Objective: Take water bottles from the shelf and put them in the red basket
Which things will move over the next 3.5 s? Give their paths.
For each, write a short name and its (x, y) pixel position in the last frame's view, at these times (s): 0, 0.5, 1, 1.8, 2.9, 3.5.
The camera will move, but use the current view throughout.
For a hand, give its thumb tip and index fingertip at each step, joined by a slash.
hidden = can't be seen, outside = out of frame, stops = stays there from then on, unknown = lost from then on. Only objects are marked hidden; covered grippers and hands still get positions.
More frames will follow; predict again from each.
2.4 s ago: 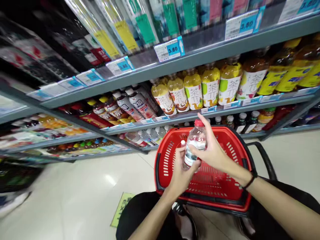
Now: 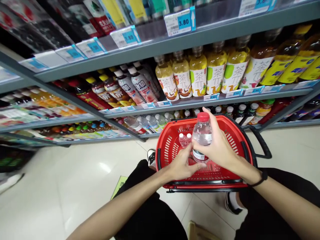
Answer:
red-capped water bottle: (202, 138) (199, 141) (202, 141) (202, 145) (204, 121) (209, 130)
left hand: (206, 165)/(202, 144) (206, 168)/(197, 151) (208, 169)/(200, 150) (203, 169)/(199, 145) (212, 148)/(201, 126) (211, 160)/(203, 144)
right hand: (195, 141)/(202, 109) (194, 146)/(197, 113) (196, 145)/(199, 113) (203, 127)/(209, 137) (207, 119)/(206, 112) (224, 109)/(202, 115)

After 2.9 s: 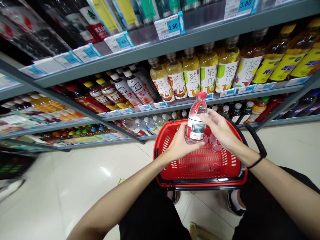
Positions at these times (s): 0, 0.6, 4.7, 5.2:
red-capped water bottle: (197, 119) (201, 128) (169, 161) hidden
red-capped water bottle: hidden hidden (83, 8) (43, 3)
left hand: (205, 145)/(195, 125) (204, 157)/(198, 142) (183, 170)/(186, 162) unknown
right hand: (199, 117)/(198, 110) (214, 106)/(195, 114) (64, 0)/outside outside

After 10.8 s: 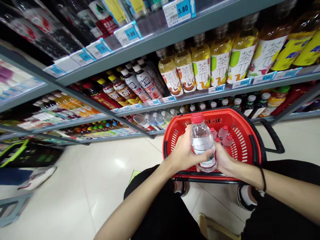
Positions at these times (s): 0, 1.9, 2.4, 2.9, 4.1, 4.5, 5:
red-capped water bottle: (203, 143) (224, 136) (228, 135) hidden hidden hidden hidden
white-capped soda water bottle with yellow label: (114, 11) (114, 11) (114, 11) (114, 11) hidden (199, 135) (200, 134)
right hand: (202, 140)/(189, 147) (225, 141)/(223, 137) (234, 137)/(229, 137) (230, 137)/(226, 137) (217, 145)/(216, 148) (208, 116)/(195, 127) (205, 125)/(188, 132)

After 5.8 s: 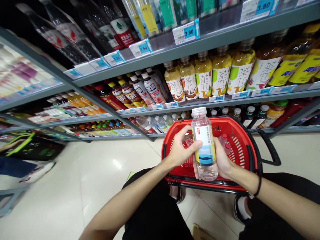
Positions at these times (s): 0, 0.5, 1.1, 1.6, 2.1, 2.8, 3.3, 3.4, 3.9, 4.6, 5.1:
white-capped soda water bottle with yellow label: (204, 144) (202, 141) (196, 140) (190, 140) (191, 139) (190, 142) (189, 142) (189, 142) (189, 143) (186, 143) (186, 145)
left hand: (200, 142)/(199, 133) (198, 135)/(200, 128) (187, 127)/(196, 132) (175, 123)/(193, 127) (184, 127)/(194, 129) (181, 123)/(189, 128) (179, 122)/(187, 122) (180, 122)/(187, 121) (180, 123)/(188, 121) (179, 125)/(189, 123) (179, 126)/(189, 124)
right hand: (206, 135)/(186, 151) (206, 132)/(185, 143) (194, 155)/(190, 146) (189, 159)/(190, 142) (189, 156)/(193, 141) (189, 157)/(192, 141) (189, 162)/(191, 142) (189, 162)/(192, 141) (189, 164)/(193, 142) (188, 166)/(192, 142) (187, 166)/(192, 143)

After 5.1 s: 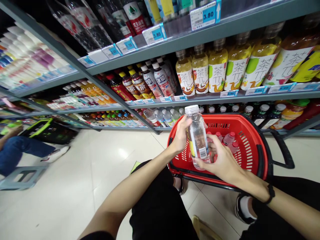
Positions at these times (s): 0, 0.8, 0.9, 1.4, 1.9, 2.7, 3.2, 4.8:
white-capped soda water bottle with yellow label: (198, 137) (201, 136) (204, 137) (207, 139) (209, 141) (209, 140) (211, 141) hidden
left hand: (191, 118)/(200, 117) (189, 115)/(201, 113) (192, 117)/(200, 113) (200, 119)/(199, 117) (203, 120)/(197, 120) (204, 119)/(196, 121) (208, 123)/(202, 118) unknown
right hand: (196, 159)/(202, 137) (201, 154)/(201, 136) (205, 150)/(200, 137) (212, 142)/(197, 145) (215, 133)/(196, 144) (214, 133)/(195, 144) (215, 132)/(198, 143) unknown

